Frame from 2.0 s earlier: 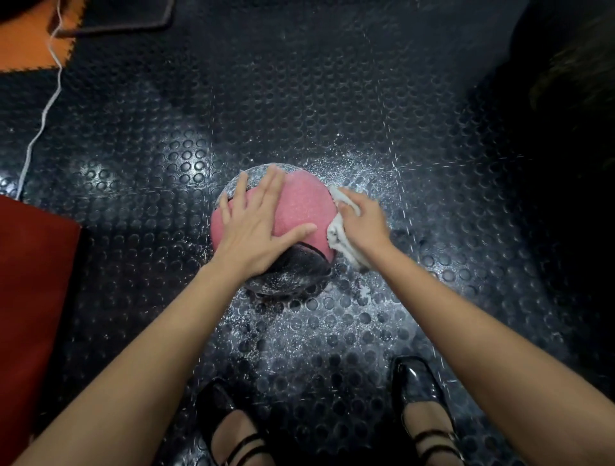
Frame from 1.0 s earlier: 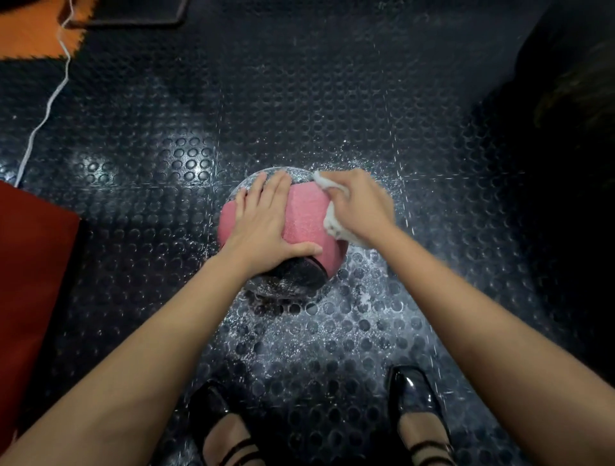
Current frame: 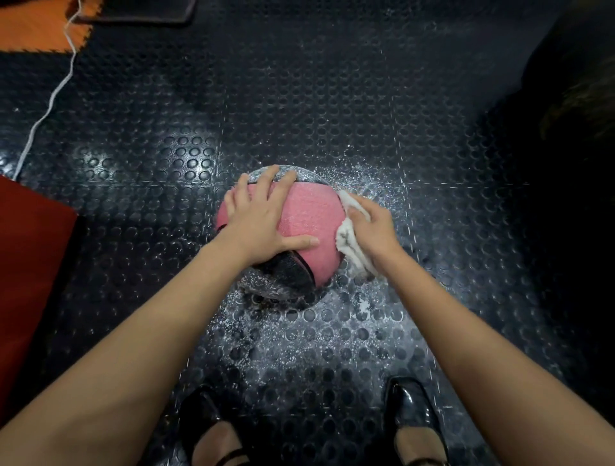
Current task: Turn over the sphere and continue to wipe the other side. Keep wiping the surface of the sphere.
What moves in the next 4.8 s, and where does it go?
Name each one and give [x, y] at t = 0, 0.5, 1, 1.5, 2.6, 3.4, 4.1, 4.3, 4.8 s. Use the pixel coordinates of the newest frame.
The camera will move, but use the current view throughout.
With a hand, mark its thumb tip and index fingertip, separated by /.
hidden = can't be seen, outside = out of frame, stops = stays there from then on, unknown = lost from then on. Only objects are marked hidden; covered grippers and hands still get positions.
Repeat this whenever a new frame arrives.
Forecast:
pink and black medicine ball: [282, 233] [278, 230] [280, 227] [287, 228] [297, 209] [300, 221] [298, 226] [299, 223] [296, 222]
white cloth: [350, 237] [337, 240] [328, 255] [352, 275] [350, 218] [329, 200] [336, 201] [351, 203] [347, 204]
left hand: [321, 239]/[295, 168] [321, 229]/[289, 163] [317, 222]/[283, 161] [315, 190]/[290, 157] [264, 157]/[259, 153] [322, 248]/[279, 161] [322, 265]/[275, 166] [325, 262]/[283, 161] [311, 271]/[288, 164]
right hand: [350, 206]/[344, 192] [346, 209]/[342, 188] [339, 228]/[343, 201] [348, 247]/[339, 247] [353, 207]/[357, 190] [329, 170]/[314, 156] [339, 167]/[321, 157] [355, 173]/[339, 162] [350, 169]/[335, 154]

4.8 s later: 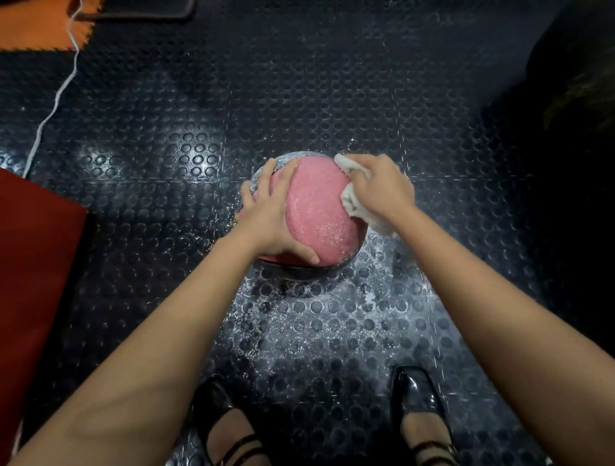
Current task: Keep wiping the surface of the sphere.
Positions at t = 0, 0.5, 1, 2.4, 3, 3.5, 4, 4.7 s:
pink and black medicine ball: [304, 215] [303, 211] [304, 211] [295, 205] [296, 204] [297, 206] [297, 212] [310, 213]
white cloth: [354, 197] [338, 196] [364, 200] [335, 205] [342, 208] [348, 218] [342, 214] [340, 193]
left hand: [320, 263]/[295, 159] [326, 252]/[287, 155] [322, 261]/[303, 158] [318, 236]/[269, 149] [321, 234]/[275, 146] [331, 195]/[279, 145] [328, 225]/[276, 151] [345, 242]/[306, 150]
right hand: [356, 163]/[341, 149] [343, 171]/[331, 152] [361, 174]/[348, 161] [337, 209]/[326, 180] [349, 195]/[345, 167] [357, 188]/[356, 163] [350, 196]/[344, 174] [345, 158]/[328, 147]

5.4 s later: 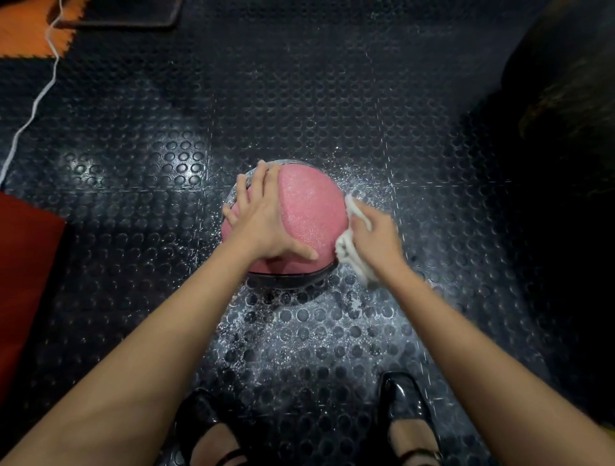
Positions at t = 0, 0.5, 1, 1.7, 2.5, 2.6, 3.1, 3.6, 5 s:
pink and black medicine ball: [285, 224] [288, 222] [290, 223] [278, 225] [277, 235] [279, 237] [285, 237] [282, 236] [267, 231]
white cloth: [350, 244] [316, 210] [331, 205] [345, 227] [319, 218] [340, 218] [331, 209] [335, 222] [309, 212]
left hand: [320, 256]/[275, 160] [319, 256]/[274, 158] [323, 261]/[286, 158] [311, 238]/[261, 158] [308, 271]/[268, 174] [310, 274]/[272, 174] [320, 276]/[279, 174] [317, 274]/[275, 174] [301, 268]/[268, 170]
right hand: [353, 214]/[344, 199] [313, 207]/[298, 186] [333, 194]/[320, 176] [345, 203]/[341, 186] [319, 187]/[304, 175] [337, 190]/[323, 180] [327, 178]/[310, 170] [333, 192]/[322, 175] [314, 197]/[306, 179]

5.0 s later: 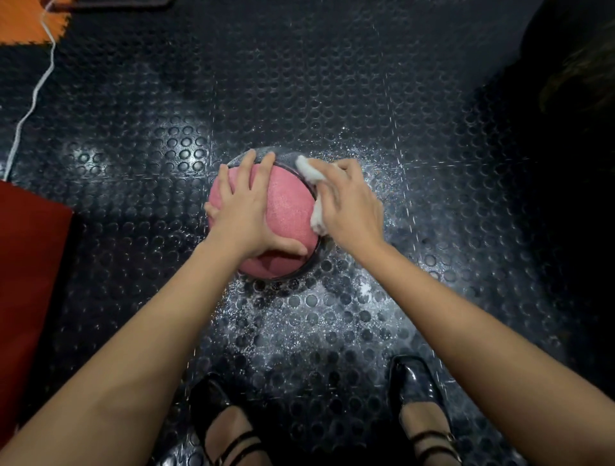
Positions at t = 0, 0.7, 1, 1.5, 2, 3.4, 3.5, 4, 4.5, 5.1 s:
pink and black medicine ball: [273, 215] [271, 210] [275, 210] [271, 208] [270, 208] [272, 209] [271, 209] [280, 208] stops
white cloth: [316, 195] [316, 206] [342, 205] [331, 207] [326, 203] [326, 197] [339, 222] [345, 209] [339, 262] [336, 249]
left hand: [309, 253]/[273, 151] [310, 241]/[264, 146] [322, 244]/[297, 148] [298, 254]/[289, 149] [307, 250]/[285, 148] [318, 242]/[274, 149] [320, 238]/[269, 146] [297, 253]/[288, 147] [306, 241]/[285, 140] [309, 238]/[280, 139]
right hand: [321, 179]/[312, 160] [322, 193]/[312, 165] [344, 180]/[338, 167] [338, 175]/[332, 156] [336, 180]/[335, 157] [330, 159]/[321, 148] [340, 188]/[332, 184] [340, 176]/[330, 176] [340, 225]/[335, 222] [343, 217]/[334, 215]

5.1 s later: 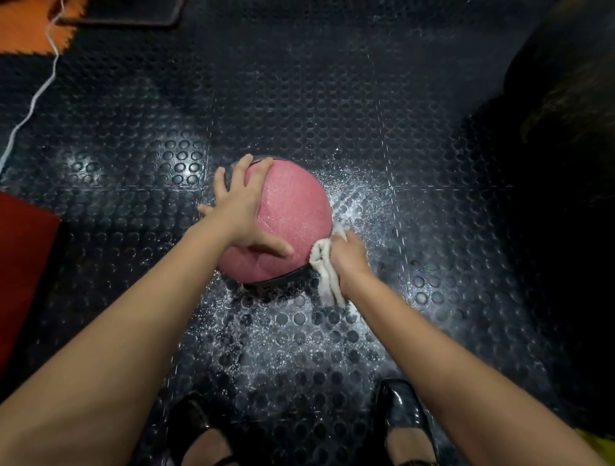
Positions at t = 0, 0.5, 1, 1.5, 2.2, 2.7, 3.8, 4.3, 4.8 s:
pink and black medicine ball: [272, 222] [271, 226] [266, 222] [275, 223] [282, 228] [289, 237] stops
white cloth: [326, 267] [340, 235] [321, 209] [350, 256] [324, 207] [320, 205] [331, 226] [322, 212] [336, 203]
left hand: [298, 257]/[274, 159] [298, 259]/[271, 163] [288, 260]/[265, 164] [308, 252]/[299, 172] [313, 241]/[261, 166] [311, 279]/[280, 179] [322, 266]/[272, 172] [317, 273]/[271, 175] [317, 278]/[273, 177]
right hand: [333, 236]/[324, 234] [330, 208]/[320, 216] [317, 174]/[310, 168] [352, 231]/[343, 236] [320, 192]/[309, 170] [313, 197]/[300, 180] [334, 208]/[327, 186] [318, 197]/[305, 181] [321, 169]/[305, 165]

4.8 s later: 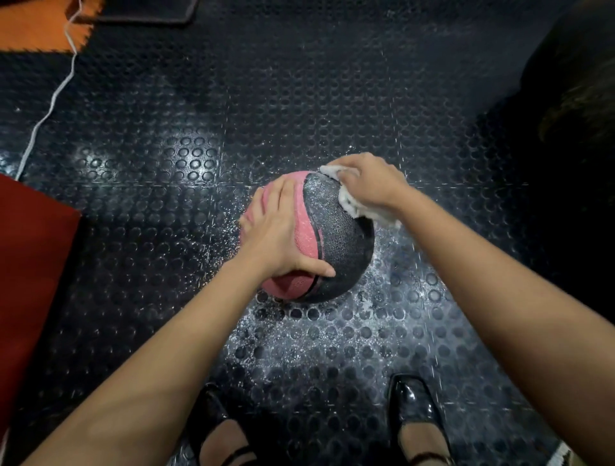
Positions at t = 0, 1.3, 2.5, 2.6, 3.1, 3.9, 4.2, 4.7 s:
pink and black medicine ball: [308, 236] [308, 237] [303, 234] [302, 235] [301, 235] [290, 236] [282, 239] [285, 241]
white cloth: [353, 200] [334, 210] [345, 210] [314, 211] [326, 207] [352, 262] [341, 228] [302, 208]
left hand: [335, 274]/[292, 174] [330, 276]/[286, 177] [333, 265]/[294, 167] [328, 265]/[288, 168] [325, 270]/[283, 171] [331, 240]/[281, 164] [306, 256]/[271, 172] [314, 259]/[271, 173]
right hand: [339, 166]/[323, 162] [328, 193]/[317, 173] [346, 175]/[333, 162] [315, 186]/[302, 169] [320, 174]/[307, 164] [360, 227]/[356, 212] [338, 191]/[330, 180] [291, 173]/[278, 164]

